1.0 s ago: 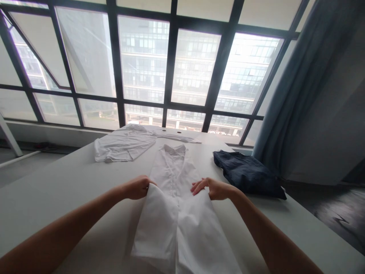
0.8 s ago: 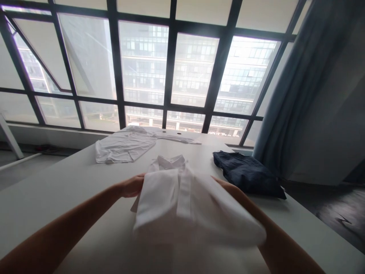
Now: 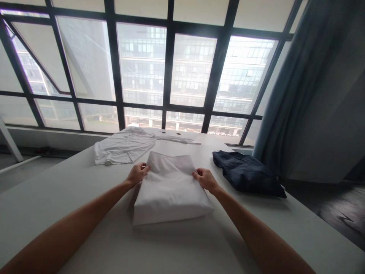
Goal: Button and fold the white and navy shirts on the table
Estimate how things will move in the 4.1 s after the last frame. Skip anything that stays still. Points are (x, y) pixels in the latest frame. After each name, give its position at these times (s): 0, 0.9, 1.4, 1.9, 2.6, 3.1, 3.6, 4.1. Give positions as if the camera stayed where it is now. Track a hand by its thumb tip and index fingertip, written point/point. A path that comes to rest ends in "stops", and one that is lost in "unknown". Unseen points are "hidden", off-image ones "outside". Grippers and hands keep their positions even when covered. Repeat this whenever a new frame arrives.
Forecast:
white button-up shirt: (171, 189) (172, 188) (172, 189) (171, 190) (179, 190) (181, 194) (181, 196) (183, 196)
left hand: (154, 167)/(150, 169) (174, 206)/(181, 193) (175, 210)/(180, 195) (171, 208)/(171, 191) (158, 200)/(164, 187) (177, 199)/(176, 186) (176, 205)/(181, 192) (176, 205)/(180, 192)
right hand: (191, 173)/(192, 176) (198, 202)/(196, 181) (203, 210)/(197, 195) (174, 201)/(175, 184) (167, 236)/(163, 201) (190, 178)/(190, 167) (167, 167)/(169, 161) (183, 174)/(184, 168)

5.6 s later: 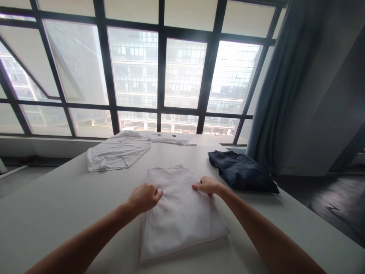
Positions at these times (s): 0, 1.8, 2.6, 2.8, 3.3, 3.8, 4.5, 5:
white button-up shirt: (180, 210) hidden (249, 173) stops
white button-up shirt: (121, 151) (121, 151) (121, 151) (121, 151) (123, 160) (130, 201) (129, 208) (156, 214)
left hand: (162, 192)/(156, 197) (156, 186)/(153, 178) (143, 170)/(141, 168) (134, 162)/(129, 159) (142, 180)/(141, 182) (145, 182)/(143, 177) (141, 197)/(138, 185) (165, 188)/(163, 178)

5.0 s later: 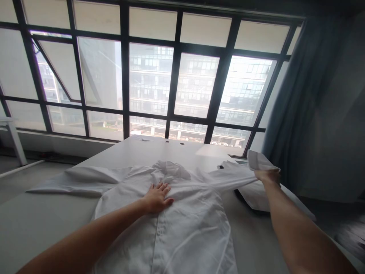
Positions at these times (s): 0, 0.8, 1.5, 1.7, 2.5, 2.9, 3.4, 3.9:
white button-up shirt: (161, 225) (167, 225) (166, 216) (166, 214) (169, 200) (168, 204) stops
left hand: (173, 198)/(171, 187) (155, 183)/(152, 174) (152, 185)/(152, 179) (156, 191)/(154, 182) (153, 201)/(149, 201) (132, 209)/(117, 215) (144, 202)/(147, 189) (138, 210)/(143, 194)
right hand: (255, 168)/(273, 167) (192, 189)/(194, 180) (189, 185)/(191, 179) (180, 195)/(185, 184) (186, 195)/(186, 197) (200, 212)/(219, 221) (211, 210)/(204, 214) (228, 212)/(225, 211)

